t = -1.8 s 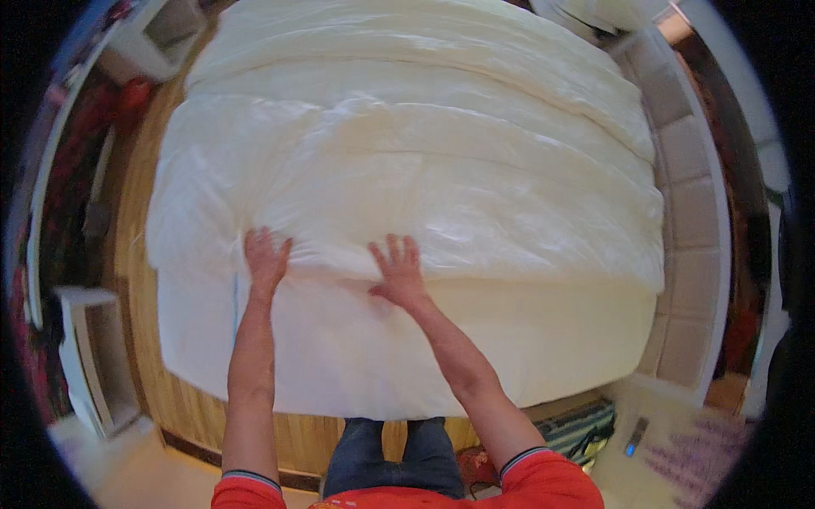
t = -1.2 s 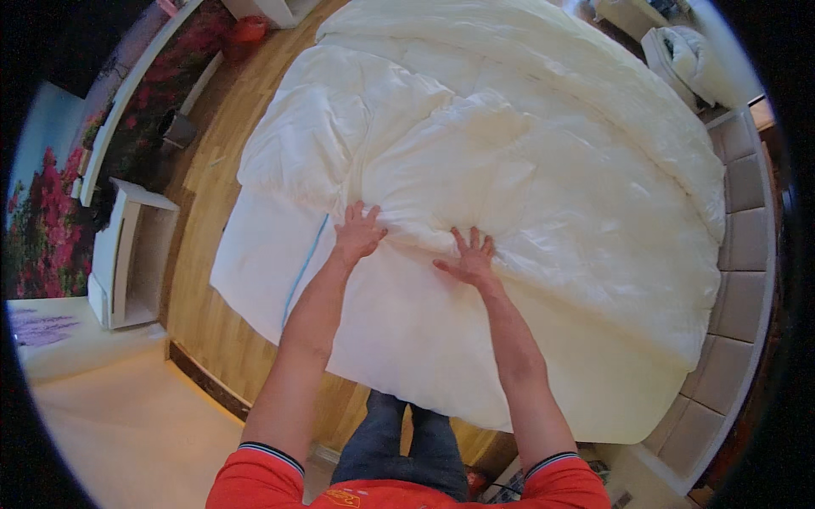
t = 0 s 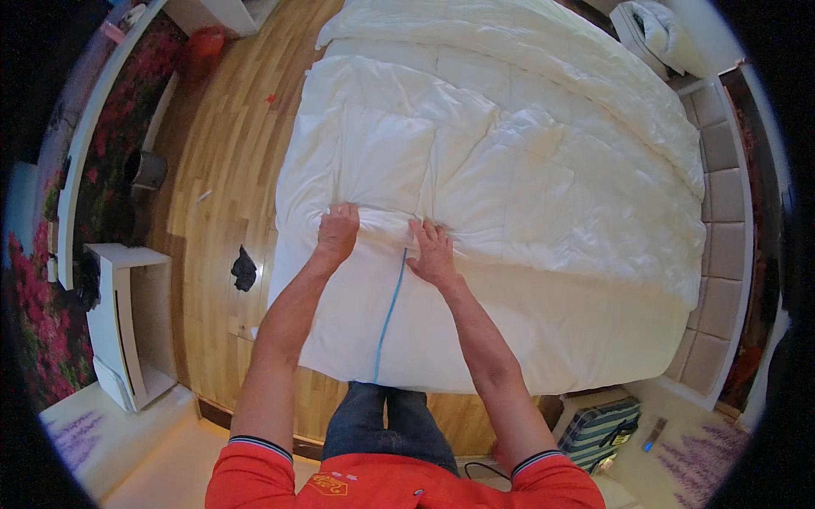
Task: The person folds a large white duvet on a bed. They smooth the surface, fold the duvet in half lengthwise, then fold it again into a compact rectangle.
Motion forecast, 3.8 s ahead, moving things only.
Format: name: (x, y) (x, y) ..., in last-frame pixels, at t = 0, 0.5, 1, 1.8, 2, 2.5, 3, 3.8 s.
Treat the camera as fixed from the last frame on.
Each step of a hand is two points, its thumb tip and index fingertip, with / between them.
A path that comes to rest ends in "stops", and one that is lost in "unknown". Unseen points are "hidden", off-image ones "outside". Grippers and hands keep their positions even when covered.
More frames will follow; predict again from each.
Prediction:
large white duvet: (499, 127) (496, 116) (476, 115) (437, 107) (443, 106) (479, 93) (503, 84) (516, 91)
left hand: (346, 230)/(351, 210) (323, 250)/(340, 224) (337, 245)/(356, 219) (292, 217)/(311, 186) (303, 190)/(323, 158) (324, 124)/(327, 126) (354, 63)/(369, 48) (348, 63)/(352, 65)
right hand: (409, 263)/(411, 224) (392, 270)/(397, 228) (370, 233)/(385, 212) (341, 227)/(367, 207) (346, 231)/(371, 212) (340, 214)/(368, 210) (337, 133)/(366, 154) (324, 92)/(359, 108)

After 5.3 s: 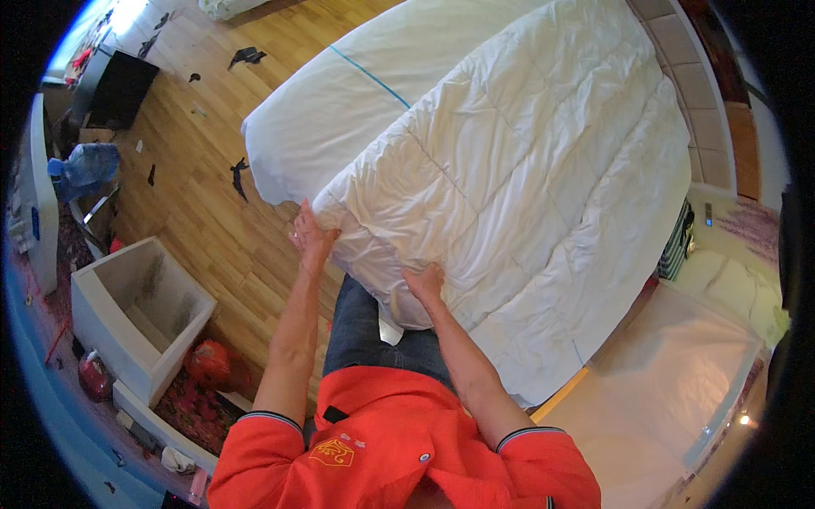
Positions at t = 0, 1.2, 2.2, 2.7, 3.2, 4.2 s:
large white duvet: (522, 191) (544, 190) (565, 242) (548, 232) (506, 221) (491, 248)
left hand: (335, 232)/(307, 203) (402, 305)/(401, 299) (452, 344)/(450, 340) (455, 345)/(455, 339) (446, 354)/(445, 349) (454, 391)/(460, 370)
right hand: (405, 270)/(434, 265) (447, 224)/(445, 230) (501, 279)/(499, 283) (511, 284)/(503, 288) (501, 287)/(495, 287) (509, 328)/(505, 324)

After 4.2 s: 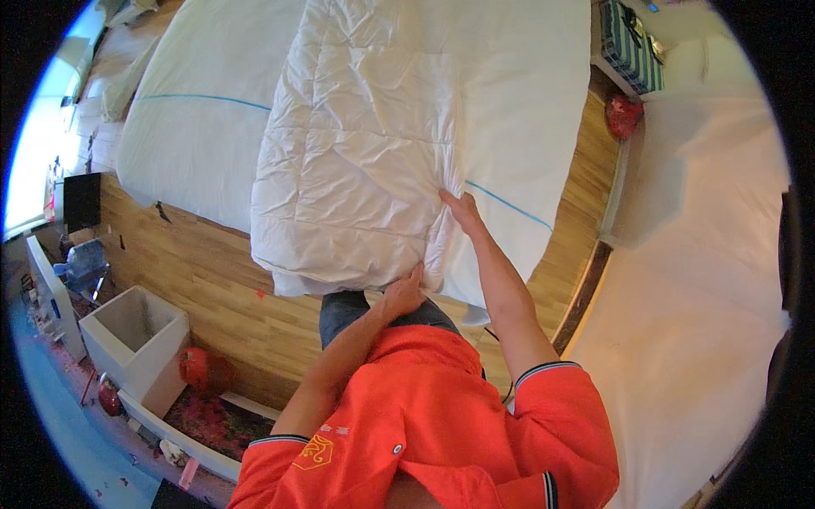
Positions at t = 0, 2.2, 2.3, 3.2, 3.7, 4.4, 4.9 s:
large white duvet: (363, 127) (357, 142) (345, 143) (379, 110) (378, 91) (405, 62) (402, 18)
left hand: (422, 291)/(418, 265) (446, 284)/(426, 250) (446, 281)/(424, 248) (420, 243)/(399, 223) (411, 244)/(398, 219) (438, 206)/(420, 190) (443, 120)/(432, 111)
right hand: (440, 192)/(442, 194) (432, 199)/(434, 192) (430, 200)/(432, 192) (463, 210)/(448, 196) (462, 115)/(455, 117) (438, 98)/(445, 100) (439, 32)/(441, 41)

